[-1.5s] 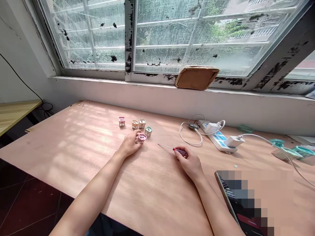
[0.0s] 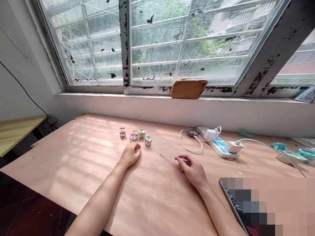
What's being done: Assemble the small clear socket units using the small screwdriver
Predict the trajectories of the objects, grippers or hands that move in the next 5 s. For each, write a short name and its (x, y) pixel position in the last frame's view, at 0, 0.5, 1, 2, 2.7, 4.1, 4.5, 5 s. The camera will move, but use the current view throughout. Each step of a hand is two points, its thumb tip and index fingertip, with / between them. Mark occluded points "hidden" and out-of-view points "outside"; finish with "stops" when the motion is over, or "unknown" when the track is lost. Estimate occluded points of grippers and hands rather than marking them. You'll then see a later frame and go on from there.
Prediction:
small red and purple screwdriver: (177, 158) (178, 160) (179, 159) (179, 161) (179, 170) (176, 161) stops
square beige-topped pencil sharpener: (142, 133) (142, 133) (142, 133) (142, 147) (155, 156) (158, 150) stops
beige sharpener lid with blade holder: (135, 132) (135, 132) (136, 136) (138, 143) (148, 155) (156, 166) (159, 164) (162, 163)
clear plastic sharpener cup: (136, 136) hidden hidden hidden hidden (152, 164) (152, 162) (151, 160)
left hand: (139, 150)/(140, 150) (140, 148)/(137, 138) (144, 138)/(141, 126) (144, 150)/(146, 144) (148, 161)/(154, 146) (155, 169)/(158, 160) (151, 166)/(153, 160) (152, 162)/(153, 154)
right hand: (176, 157)/(177, 159) (177, 157)/(177, 159) (176, 157)/(177, 160) (177, 158)/(177, 160) (179, 168)/(176, 166) (159, 170)/(155, 161) (161, 167)/(158, 160) (166, 162)/(163, 162)

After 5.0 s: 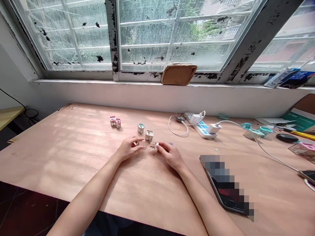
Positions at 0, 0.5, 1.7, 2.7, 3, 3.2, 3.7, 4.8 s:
beige sharpener lid with blade holder: (154, 147) (153, 147) (153, 147) (155, 147) (157, 144) (156, 146) (155, 147) (145, 138)
clear plastic sharpener cup: (143, 145) (140, 144) (138, 141) (137, 139) (137, 138) (136, 138) (136, 138) hidden
left hand: (144, 147)/(145, 140) (142, 144)/(140, 140) (139, 144)/(136, 140) (137, 139)/(138, 133) (148, 148)/(151, 142) (153, 153)/(152, 146) (154, 154)/(152, 144) (144, 144)/(143, 134)
right hand: (157, 146)/(154, 146) (156, 146)/(154, 146) (155, 147)/(156, 147) (154, 150)/(157, 145) (157, 147)/(158, 138) (154, 149)/(152, 140) (152, 149)/(153, 145) (146, 153)/(144, 153)

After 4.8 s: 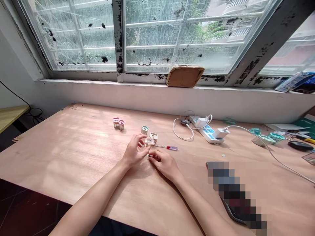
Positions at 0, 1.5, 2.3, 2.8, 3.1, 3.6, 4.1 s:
beige sharpener lid with blade holder: (149, 141) (148, 141) (149, 142) (149, 144) (151, 146) (154, 148) (156, 150)
tiny metal sharpener blade: (150, 155) (152, 157) (152, 157) (156, 152) (160, 149) (158, 154) (160, 152)
left hand: (149, 147)/(147, 137) (147, 147)/(146, 137) (148, 148)/(148, 138) (147, 149)/(148, 140) (149, 150)/(150, 142) (152, 153)/(153, 144) (156, 156)/(154, 146)
right hand: (150, 156)/(148, 156) (155, 157)/(154, 159) (155, 157)/(152, 159) (157, 154)/(155, 156) (163, 148)/(162, 149) (161, 160)/(155, 161) (162, 154)/(159, 154)

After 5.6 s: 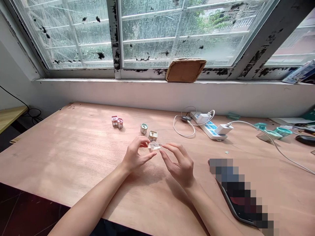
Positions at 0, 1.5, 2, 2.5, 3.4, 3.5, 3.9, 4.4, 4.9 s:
small red and purple screwdriver: (170, 146) (170, 146) (169, 146) (169, 146) (167, 159) (167, 159) (167, 159) (171, 149) (173, 148)
beige sharpener lid with blade holder: (155, 146) (155, 148) (153, 146) (148, 142) (150, 146) stops
left hand: (156, 153)/(151, 143) (156, 155)/(153, 144) (155, 153)/(151, 143) (147, 148)/(145, 139) (148, 151)/(150, 142) stops
right hand: (163, 150)/(162, 147) (159, 152)/(160, 151) (164, 149)/(164, 148) (171, 148)/(168, 144) (168, 159)/(166, 160) (168, 159)/(166, 161) (169, 159)/(166, 160) (170, 149)/(169, 150) (173, 146)/(171, 150)

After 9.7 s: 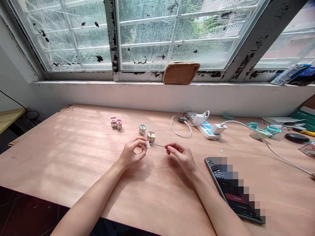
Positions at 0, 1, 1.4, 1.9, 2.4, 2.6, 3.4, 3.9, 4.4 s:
small red and purple screwdriver: (167, 147) (170, 146) (169, 145) (170, 145) (171, 144) (173, 143) (167, 147) stops
beige sharpener lid with blade holder: (147, 145) (149, 156) (149, 157) (149, 156) (149, 155) stops
left hand: (145, 149)/(148, 147) (150, 159)/(153, 159) (150, 158)/(153, 158) (151, 157)/(152, 158) (151, 157)/(152, 154) (150, 160)/(153, 151) (149, 156)/(153, 147) stops
right hand: (167, 147)/(165, 148) (170, 145)/(169, 147) (169, 145)/(168, 147) (170, 145)/(170, 147) (172, 144)/(171, 146) (173, 142)/(174, 141) (167, 142)/(167, 146) stops

